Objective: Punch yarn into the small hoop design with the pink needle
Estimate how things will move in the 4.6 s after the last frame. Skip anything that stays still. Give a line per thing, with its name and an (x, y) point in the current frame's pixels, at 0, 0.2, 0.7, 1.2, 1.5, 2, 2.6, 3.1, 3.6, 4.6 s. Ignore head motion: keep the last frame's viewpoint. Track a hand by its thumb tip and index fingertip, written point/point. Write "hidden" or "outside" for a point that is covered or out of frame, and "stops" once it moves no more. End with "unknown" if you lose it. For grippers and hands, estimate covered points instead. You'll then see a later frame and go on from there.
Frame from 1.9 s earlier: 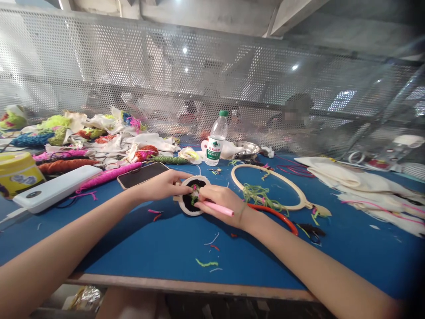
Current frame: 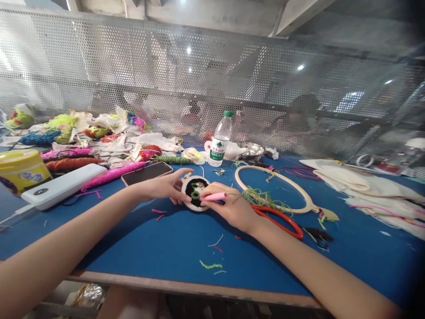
pink punch needle: (213, 197) (213, 194) (223, 189) (224, 187) (215, 200) (213, 206) (214, 187) (220, 188) (210, 201) (212, 189)
left hand: (191, 200)/(196, 173) (191, 198)/(197, 169) (189, 197)/(200, 167) (188, 197)/(200, 167) (188, 197)/(201, 166) (188, 197)/(201, 166) (194, 191)/(198, 185) (194, 192)/(201, 176) stops
right hand: (203, 202)/(201, 204) (203, 200)/(203, 201) (210, 196)/(207, 200) (211, 196)/(210, 200) (205, 203)/(203, 205) (203, 205)/(200, 208) (204, 195)/(203, 196) (209, 195)/(206, 196) (203, 200)/(200, 202) (202, 197)/(203, 199)

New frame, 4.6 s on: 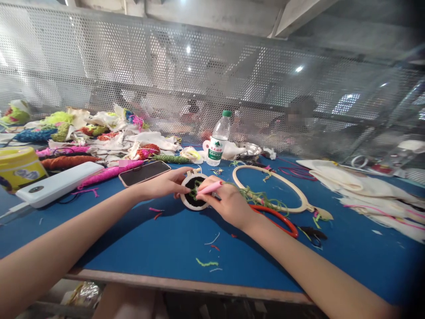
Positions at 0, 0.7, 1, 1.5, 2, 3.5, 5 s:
pink punch needle: (210, 188) (218, 179) (220, 178) (211, 183) (222, 180) (232, 192) (222, 193)
right hand: (199, 196)/(200, 197) (204, 187)/(205, 190) (206, 185)/(207, 187) (197, 191)/(203, 195) (203, 187)/(209, 190) (210, 191)/(222, 202) (199, 194)/(213, 202)

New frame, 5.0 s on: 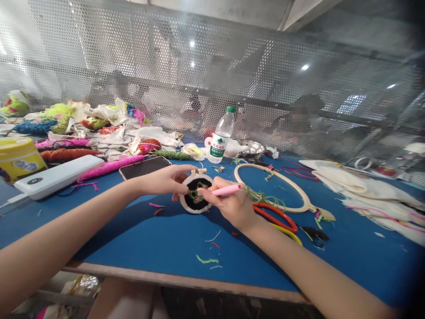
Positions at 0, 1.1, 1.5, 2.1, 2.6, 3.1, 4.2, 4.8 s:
small embroidery hoop with black fabric design: (197, 193) (196, 193) (194, 191) (197, 192) (190, 183) (187, 182) (186, 182) (190, 185)
pink punch needle: (224, 191) (232, 207) (232, 205) (223, 198) (209, 207) (204, 204) (197, 213) (207, 202)
loose green yarn: (260, 196) (261, 200) (261, 201) (259, 199) (250, 203) (253, 202) (250, 203) (254, 199)
left hand: (190, 193)/(204, 175) (189, 195)/(193, 182) (188, 193)/(191, 181) (192, 195)/(201, 180) (189, 170)/(194, 163) (187, 166)/(192, 164) (188, 164)/(194, 164) (186, 197)/(197, 163)
right hand: (201, 190)/(215, 199) (210, 193)/(225, 206) (211, 192)/(225, 206) (202, 192)/(215, 201) (196, 208)/(195, 198) (197, 207)/(189, 199) (194, 212)/(185, 206) (197, 198)/(196, 198)

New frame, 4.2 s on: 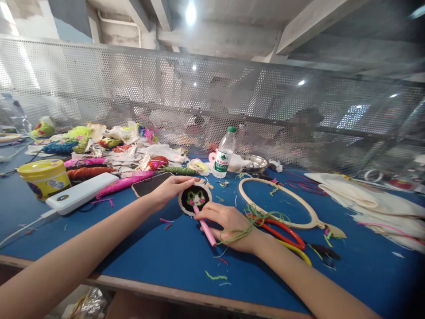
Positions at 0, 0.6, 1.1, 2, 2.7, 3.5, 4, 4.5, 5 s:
small embroidery hoop with black fabric design: (195, 198) (198, 201) (203, 200) (203, 206) stops
pink punch needle: (206, 229) (214, 218) (223, 194) (226, 199) (229, 199) (218, 195) (223, 192) (214, 212) (216, 211)
loose green yarn: (255, 219) (258, 216) (260, 212) (259, 212) (260, 212) (260, 212) (263, 214) (257, 213) (251, 214)
left hand: (196, 181)/(201, 181) (194, 212)/(203, 179) (200, 208)/(207, 187) (197, 212)/(209, 189) (197, 213)/(209, 186) (197, 213)/(215, 191) (197, 214)/(214, 192) (198, 213)/(210, 187) (198, 214)/(208, 189)
right hand: (203, 227)/(194, 221) (205, 214)/(204, 214) (213, 195)/(213, 196) (213, 206)/(212, 208) (215, 207)/(214, 209) (209, 205)/(208, 205) (215, 199)/(212, 199) (208, 214)/(206, 217) (207, 210)/(207, 214)

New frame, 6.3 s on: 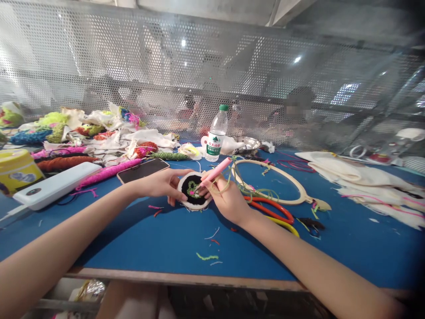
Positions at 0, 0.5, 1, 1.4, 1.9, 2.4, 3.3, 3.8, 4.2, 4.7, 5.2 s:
pink punch needle: (214, 173) (201, 194) (214, 173) (215, 173) (206, 184) (223, 194) (228, 200) (228, 200) (230, 199) (227, 199) (214, 200)
loose green yarn: (246, 187) (239, 194) (237, 192) (236, 192) (243, 196) (248, 205) (252, 207) (252, 207) (254, 208) (254, 208) (245, 205)
right hand: (205, 182)/(202, 182) (195, 195)/(193, 197) (203, 183)/(201, 182) (203, 183)/(200, 181) (194, 192)/(196, 194) (202, 191)/(209, 197) (206, 194)/(212, 199) (205, 194)/(212, 197) (208, 195)/(214, 195) (205, 196)/(213, 197) (198, 198)/(200, 198)

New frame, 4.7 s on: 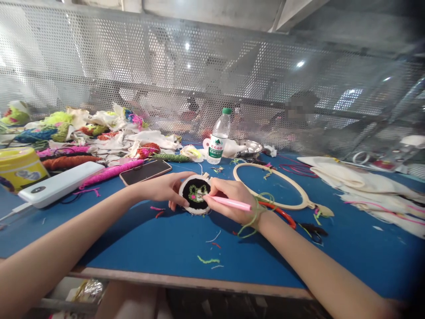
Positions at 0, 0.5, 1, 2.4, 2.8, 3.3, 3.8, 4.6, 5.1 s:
pink punch needle: (229, 202) (216, 202) (220, 177) (204, 173) (203, 176) (201, 178) (206, 182) (223, 174) (208, 191)
loose green yarn: (256, 212) (247, 209) (245, 190) (232, 185) (234, 185) (231, 188) (236, 188) (244, 184) (237, 186)
left hand: (190, 206)/(204, 178) (191, 207)/(208, 177) (190, 206)/(206, 179) (187, 210)/(205, 178) (185, 210)/(208, 180) (181, 208)/(202, 182) (185, 198)/(200, 181) (187, 196)/(201, 178) (189, 196)/(203, 179)
right hand: (207, 198)/(214, 199) (199, 200)/(202, 200) (208, 186)/(207, 185) (199, 177)/(195, 183) (198, 179)/(194, 179) (195, 182)/(196, 185) (200, 186)/(199, 189) (212, 180)/(207, 179) (204, 188)/(199, 190)

